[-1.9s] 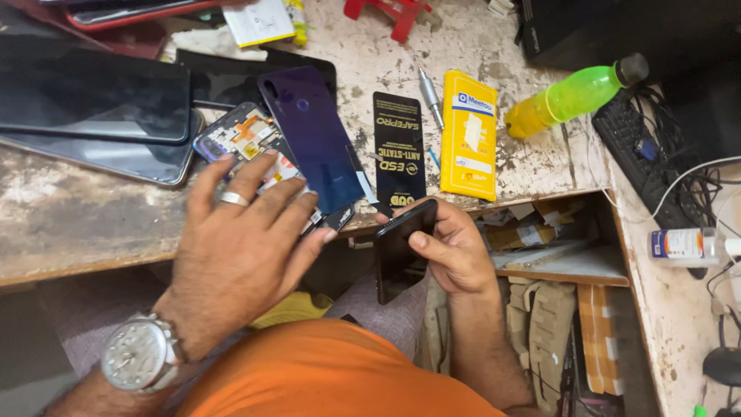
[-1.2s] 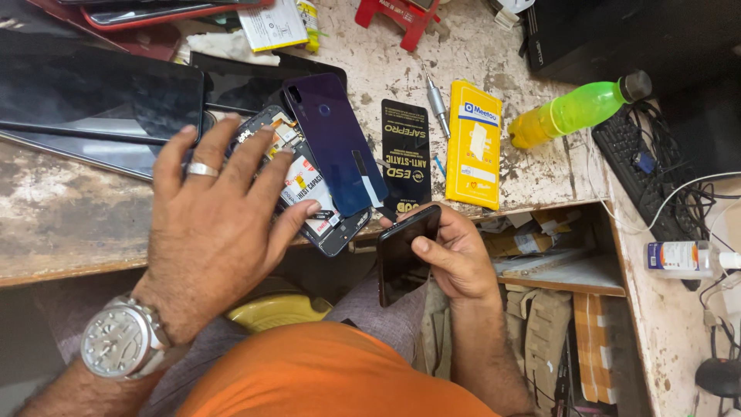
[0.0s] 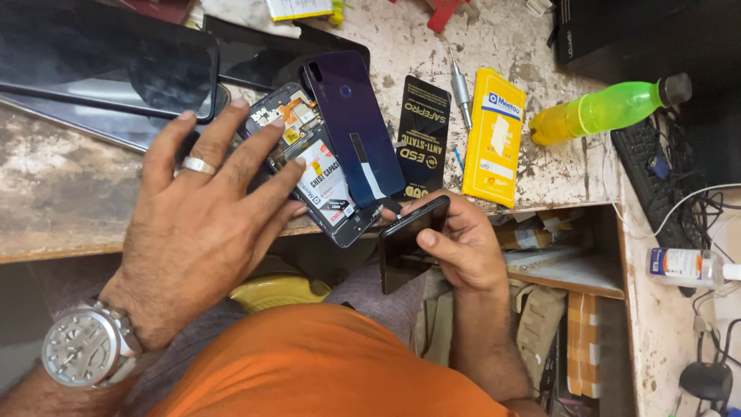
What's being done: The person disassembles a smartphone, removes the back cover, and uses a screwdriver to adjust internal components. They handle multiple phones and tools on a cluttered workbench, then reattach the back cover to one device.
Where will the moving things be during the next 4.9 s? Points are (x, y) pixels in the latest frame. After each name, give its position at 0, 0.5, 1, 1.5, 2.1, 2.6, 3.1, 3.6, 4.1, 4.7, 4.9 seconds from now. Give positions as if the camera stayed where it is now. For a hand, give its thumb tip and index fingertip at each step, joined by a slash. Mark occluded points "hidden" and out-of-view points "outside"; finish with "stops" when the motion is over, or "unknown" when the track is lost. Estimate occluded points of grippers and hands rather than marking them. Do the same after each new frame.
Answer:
opened phone body with exposed battery: (313, 166) (302, 169) (305, 172) (297, 171) (295, 164) stops
black phone display panel: (412, 244) (410, 244) (385, 237) (384, 227) stops
left hand: (297, 211)/(293, 163) (300, 255)/(297, 225) (301, 228)/(283, 209) (293, 227)/(282, 182) (295, 227)/(278, 175) (304, 230)/(276, 178) (301, 230)/(274, 181) (297, 228)/(271, 181) (295, 228)/(268, 178) (296, 233)/(273, 173) (296, 230)/(272, 171)
right hand: (421, 235)/(411, 213) (418, 236)/(406, 215) (383, 240)/(362, 220) (379, 233)/(366, 218) (378, 231)/(356, 212) (379, 234)/(358, 214) (378, 234)/(356, 214) (378, 232)/(355, 211) (377, 233)/(354, 211) (377, 234)/(355, 213) (379, 235)/(358, 215)

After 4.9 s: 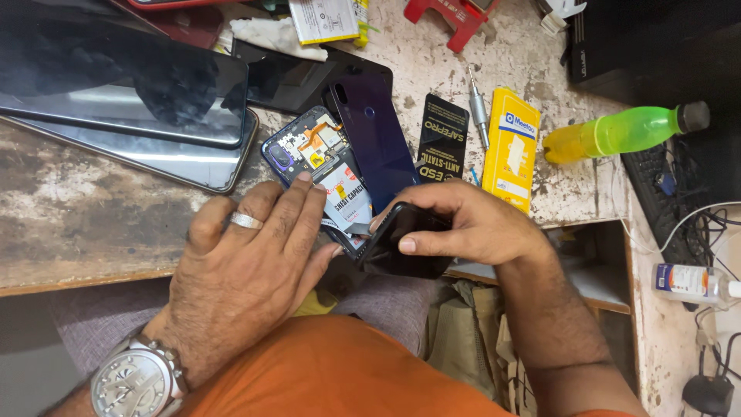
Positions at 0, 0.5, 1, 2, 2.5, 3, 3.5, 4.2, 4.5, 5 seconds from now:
black phone display panel: (405, 240) (406, 240) (407, 236) (431, 202) (434, 196) (433, 200) (429, 203) (430, 194) stops
purple-blue phone back cover: (375, 142) (375, 142) (375, 142) (354, 114) (348, 108) (347, 112) stops
left hand: (329, 243)/(312, 185) (320, 243)/(309, 201) (328, 252)/(316, 197) (367, 238)/(358, 188) (326, 221)/(324, 177) (305, 200)/(319, 163) (296, 199)/(310, 178) (304, 185)/(308, 153) (311, 204)/(284, 151) (309, 220)/(307, 180)
right hand: (405, 249)/(384, 229) (405, 248)/(386, 229) (407, 246)/(387, 222) (399, 219)/(396, 159) (398, 222)/(385, 166) (400, 233)/(380, 185) (396, 231)/(373, 192) (348, 195)/(347, 171) (351, 198)/(331, 178) (355, 185)/(340, 163)

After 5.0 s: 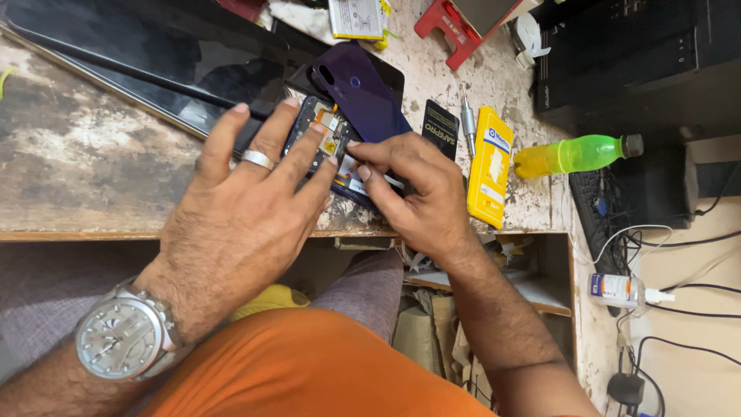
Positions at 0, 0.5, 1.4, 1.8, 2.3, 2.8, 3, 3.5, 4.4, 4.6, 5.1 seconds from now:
opened phone body with exposed battery: (345, 156) (343, 164) (339, 161) (332, 159) (333, 161) (335, 162) (334, 162) (332, 164) (338, 155) (339, 155) (345, 160)
left hand: (318, 199)/(321, 159) (317, 205)/(321, 182) (308, 230)/(314, 192) (309, 241)/(311, 194) (306, 242)/(310, 195) (306, 245)/(312, 197) (305, 245)/(310, 197) (307, 244)/(309, 199) (311, 236)/(316, 193) stops
right hand: (366, 170)/(356, 146) (356, 179)/(353, 149) (356, 195)/(332, 170) (349, 200)/(323, 177) (347, 208)/(321, 179) (348, 204)/(325, 180) (348, 209)/(322, 182) (345, 212)/(319, 185) (349, 205)/(327, 172) (344, 203)/(324, 171) (379, 171)/(351, 136)

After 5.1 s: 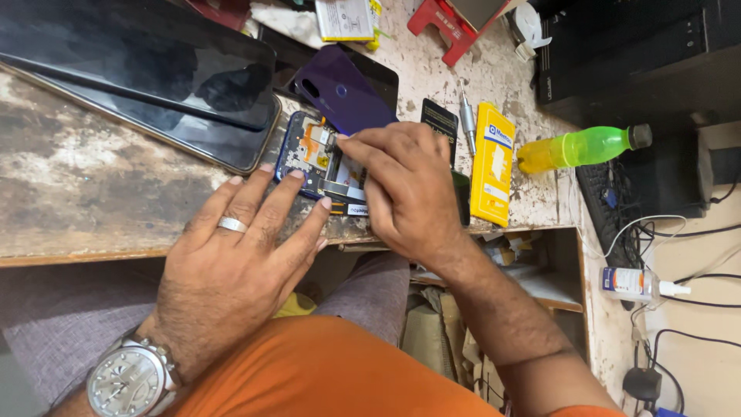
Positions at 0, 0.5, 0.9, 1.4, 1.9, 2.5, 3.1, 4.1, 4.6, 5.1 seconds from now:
opened phone body with exposed battery: (342, 168) (337, 166) (346, 168) (359, 180) (366, 177) (375, 162) stops
left hand: (313, 246)/(317, 205) (318, 245)/(319, 204) (320, 240)/(316, 189) (321, 223)/(321, 184) (328, 213)/(337, 180) (323, 206)/(335, 175) (306, 210)/(317, 177) (306, 211)/(316, 178) (300, 215)/(309, 178) (303, 216)/(309, 180)
right hand: (376, 177)/(346, 143) (361, 180)/(337, 149) (365, 188)/(356, 158) (361, 207)/(369, 179) (355, 214)/(370, 177) (345, 220)/(364, 152) (354, 213)/(370, 158) (353, 217)/(369, 163) (350, 222)/(364, 168) (346, 220)/(360, 169)

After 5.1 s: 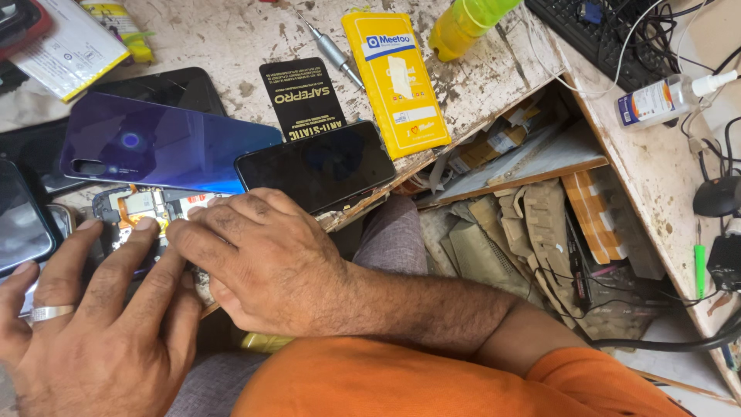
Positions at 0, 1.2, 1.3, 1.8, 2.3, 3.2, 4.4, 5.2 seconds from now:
left hand: (185, 284)/(172, 246) (184, 288)/(173, 245) (193, 279)/(179, 238) (189, 285)/(175, 247) (191, 283)/(183, 234) (200, 279)/(187, 229) (182, 275)/(149, 234) (178, 282)/(168, 239)
right hand: (213, 276)/(175, 229) (215, 284)/(181, 237) (215, 284)/(181, 237) (218, 286)/(184, 240) (219, 263)/(185, 224) (228, 259)/(204, 221) (225, 252)/(207, 213) (222, 249)/(204, 214)

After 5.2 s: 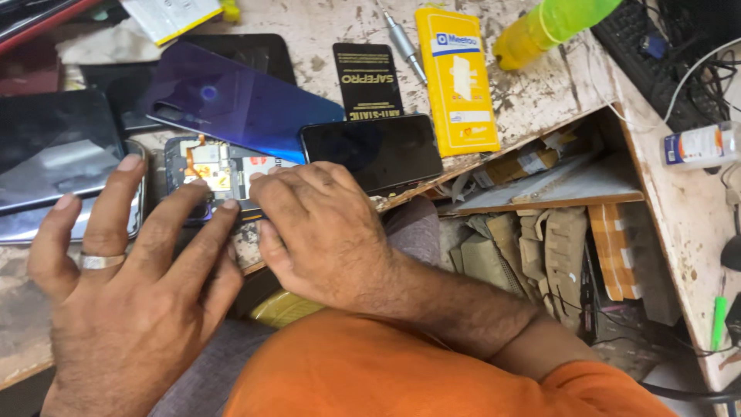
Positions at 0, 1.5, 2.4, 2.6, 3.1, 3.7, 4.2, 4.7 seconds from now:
left hand: (219, 253)/(216, 210) (194, 242)/(172, 207) (228, 244)/(147, 188) (230, 253)/(136, 196) (203, 262)/(122, 211) (186, 255)/(121, 211) (188, 258)/(131, 209) (187, 262)/(129, 213)
right hand: (267, 227)/(258, 191) (269, 232)/(264, 197) (266, 239)/(257, 192) (266, 237)/(251, 190) (267, 237)/(247, 216) (271, 237)/(258, 217) (245, 234)/(242, 213) (235, 218)/(236, 202)

